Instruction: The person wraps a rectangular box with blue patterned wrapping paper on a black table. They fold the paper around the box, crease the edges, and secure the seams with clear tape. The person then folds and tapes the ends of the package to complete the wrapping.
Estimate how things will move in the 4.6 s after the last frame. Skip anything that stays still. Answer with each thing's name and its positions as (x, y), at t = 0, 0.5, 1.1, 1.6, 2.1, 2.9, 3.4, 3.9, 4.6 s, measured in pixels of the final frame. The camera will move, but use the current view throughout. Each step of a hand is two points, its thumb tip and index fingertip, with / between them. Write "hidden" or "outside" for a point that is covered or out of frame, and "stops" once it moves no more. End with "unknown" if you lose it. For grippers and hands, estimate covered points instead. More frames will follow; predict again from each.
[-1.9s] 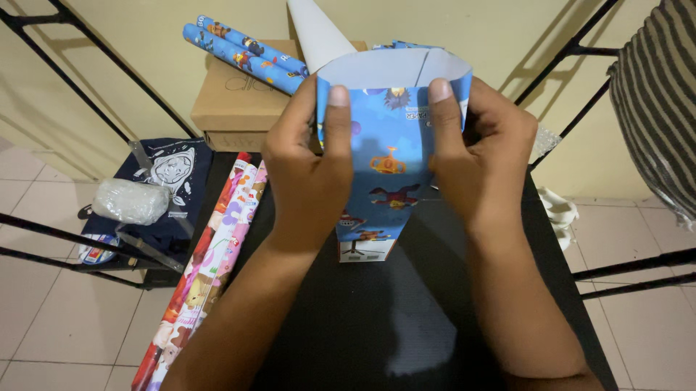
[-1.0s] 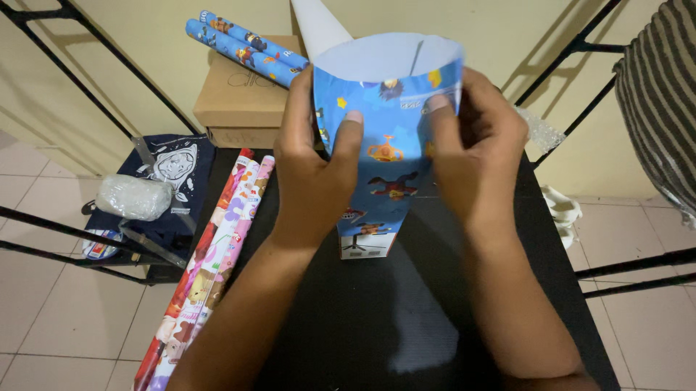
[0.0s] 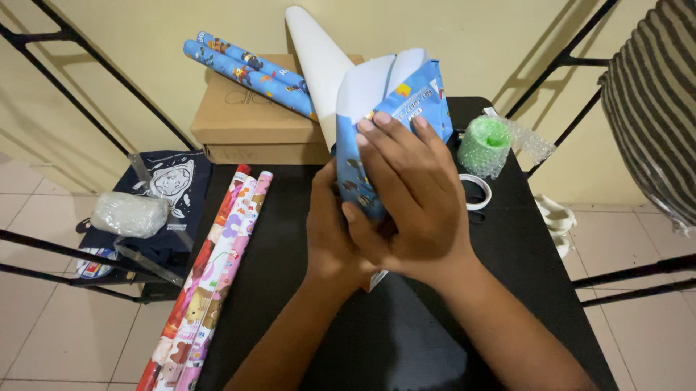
box in blue patterned wrapping paper: (375, 163) (377, 167) (381, 169) (391, 166) (388, 167) (391, 160) (401, 159) (392, 175) (390, 189)
left hand: (396, 214)/(344, 160) (405, 229)/(344, 154) (414, 222)/(344, 146) (411, 208)/(348, 137) (411, 211)/(349, 138) (421, 206)/(353, 140) (431, 209)/(361, 141) (360, 157)/(375, 103) (392, 175)/(400, 165)
right hand: (351, 203)/(363, 142) (357, 216)/(371, 158) (366, 235)/(377, 160) (447, 94)/(428, 87) (426, 81)/(425, 91) (370, 192)/(401, 170) (387, 200)/(411, 181) (380, 185)/(402, 180) (387, 176)/(401, 180)

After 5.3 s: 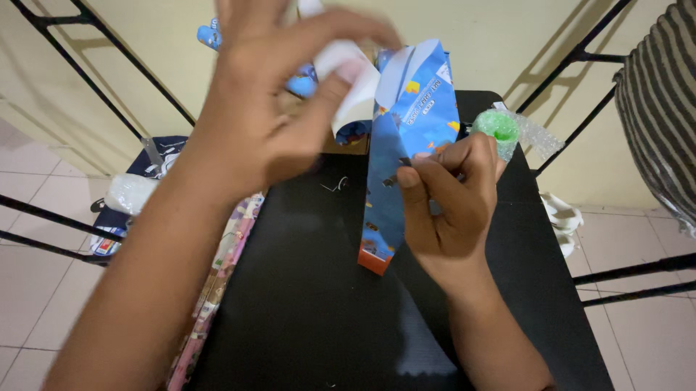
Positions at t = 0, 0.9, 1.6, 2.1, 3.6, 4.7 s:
box in blue patterned wrapping paper: (394, 163) (395, 183) (404, 184) (400, 186) (396, 181) (392, 137)
left hand: (356, 84)/(364, 66) (374, 204)/(344, 126) (388, 189)/(366, 113) (374, 155)/(371, 104) (361, 150)/(353, 85) (442, 196)/(432, 143)
right hand: (393, 167)/(408, 166) (455, 155)/(451, 107) (467, 155)/(464, 110) (435, 138)/(423, 131) (435, 126)/(411, 102) (445, 103)/(424, 100)

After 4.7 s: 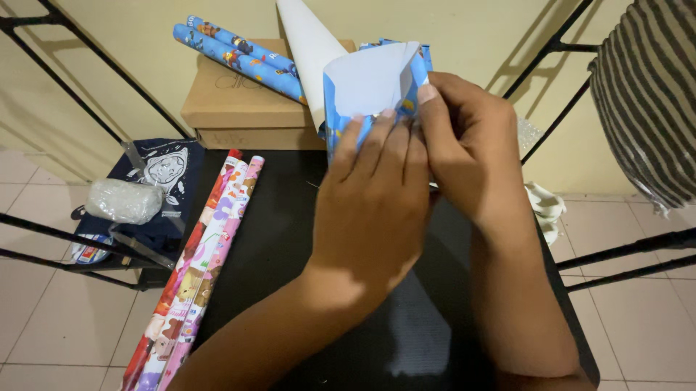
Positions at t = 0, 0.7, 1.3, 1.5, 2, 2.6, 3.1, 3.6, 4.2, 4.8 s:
box in blue patterned wrapping paper: (375, 125) (369, 130) (363, 130) (364, 131) (366, 126) (385, 171) (383, 171) (381, 175) (384, 175) (387, 190)
left hand: (425, 182)/(413, 129) (413, 191)/(417, 128) (421, 196)/(421, 139) (418, 199)/(419, 139) (436, 188)/(430, 143) (332, 89)/(339, 80) (337, 87)/(341, 67) (351, 132)/(353, 86) (386, 170)/(366, 120) (385, 222)/(379, 142)
right hand: (426, 90)/(406, 89) (424, 114)/(440, 120) (423, 82)/(429, 98) (428, 55)/(442, 93) (417, 71)/(417, 96) (441, 106)/(429, 136) (437, 102)/(430, 137) (426, 113)/(416, 77) (422, 216)/(421, 96) (433, 236)/(403, 149)

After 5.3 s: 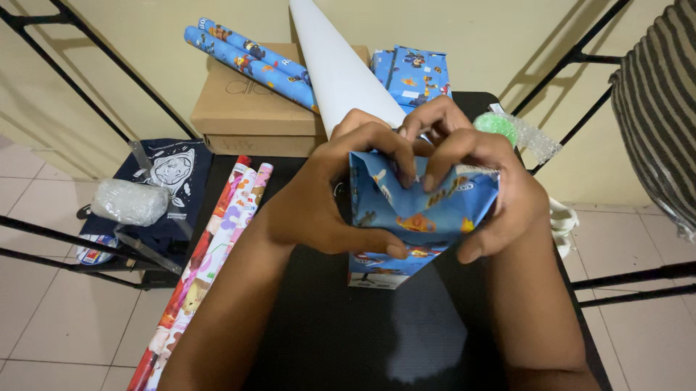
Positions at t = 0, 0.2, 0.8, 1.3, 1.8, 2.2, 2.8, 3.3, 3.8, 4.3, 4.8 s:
box in blue patterned wrapping paper: (405, 217) (410, 219) (407, 220) (397, 221) (415, 198) (404, 223) (399, 236) (396, 235) (379, 243) (372, 242) (361, 237)
left hand: (403, 254)/(402, 176) (413, 260)/(410, 184) (406, 243)/(400, 190) (371, 210)/(395, 168) (405, 202)/(376, 128) (409, 200)/(406, 160) (421, 215)/(418, 187) (421, 212)/(416, 189) (416, 220)/(412, 201) (407, 218)/(404, 203) (443, 227)/(457, 210)
right hand: (468, 260)/(434, 189) (466, 257)/(443, 203) (438, 254)/(435, 198) (422, 225)/(428, 182) (424, 174)/(452, 139) (467, 193)/(470, 176) (477, 221)/(474, 209) (482, 229)/(471, 216) (497, 237)/(466, 229) (466, 235)/(451, 226) (464, 234)/(449, 225)

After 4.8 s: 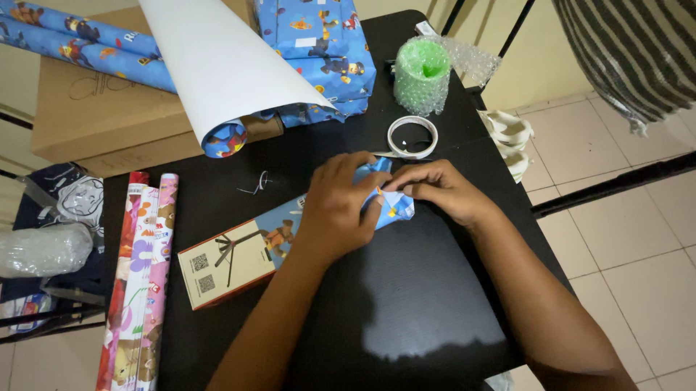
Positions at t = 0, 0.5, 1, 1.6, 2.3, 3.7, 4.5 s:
box in blue patterned wrapping paper: (294, 234) (293, 233) (292, 234) (290, 235) (289, 236) (271, 245) (271, 245)
white tape roll: (412, 137) (412, 137) (411, 136) (410, 138) (404, 140) (384, 174) (362, 162)
black-handled scissors: (400, 155) (400, 155) (400, 155) (400, 155) (400, 155) hidden (426, 142)
left hand: (377, 199)/(385, 177) (378, 202)/(381, 188) (379, 199)/(382, 188) (390, 236)/(382, 183) (394, 237)/(380, 184) (361, 189)/(370, 172) (332, 172)/(346, 160)
right hand: (408, 194)/(390, 188) (400, 200)/(393, 194) (422, 166)/(420, 147) (413, 159)/(415, 152) (409, 163)/(410, 154) (410, 182)/(400, 172) (440, 158)/(447, 148)

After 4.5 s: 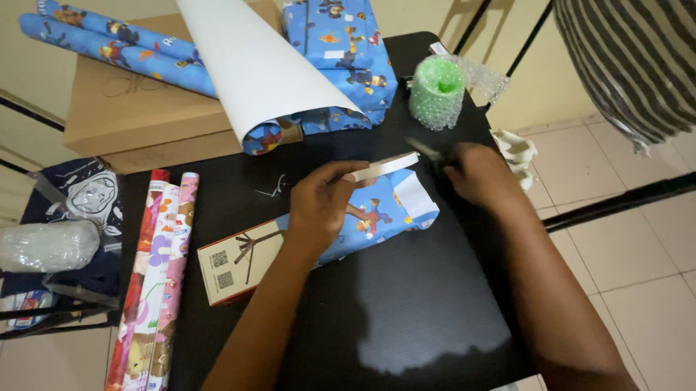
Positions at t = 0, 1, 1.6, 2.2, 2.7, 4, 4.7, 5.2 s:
white tape roll: (385, 168) (374, 145) (392, 155) (385, 169) (373, 181) (434, 149) stops
black-handled scissors: (435, 155) (378, 214) (375, 207) (408, 243) (446, 158) (437, 159) stops
small piece of white tape: hidden hidden hidden (338, 168) (336, 168) (387, 189) (414, 208) (434, 162)
left hand: (352, 177)/(365, 167) (333, 171)/(356, 150) (342, 175)/(366, 153) (326, 171)/(359, 155) (325, 168)/(360, 156) (394, 200)/(390, 182) (411, 209)/(393, 201) (408, 230)/(379, 170)
right hand: (449, 171)/(455, 162) (394, 227)/(383, 242) (386, 227)/(377, 234) (432, 273)/(403, 248) (451, 175)/(461, 167) (434, 171)/(441, 158) (420, 206)/(420, 207) (434, 178)/(438, 163)

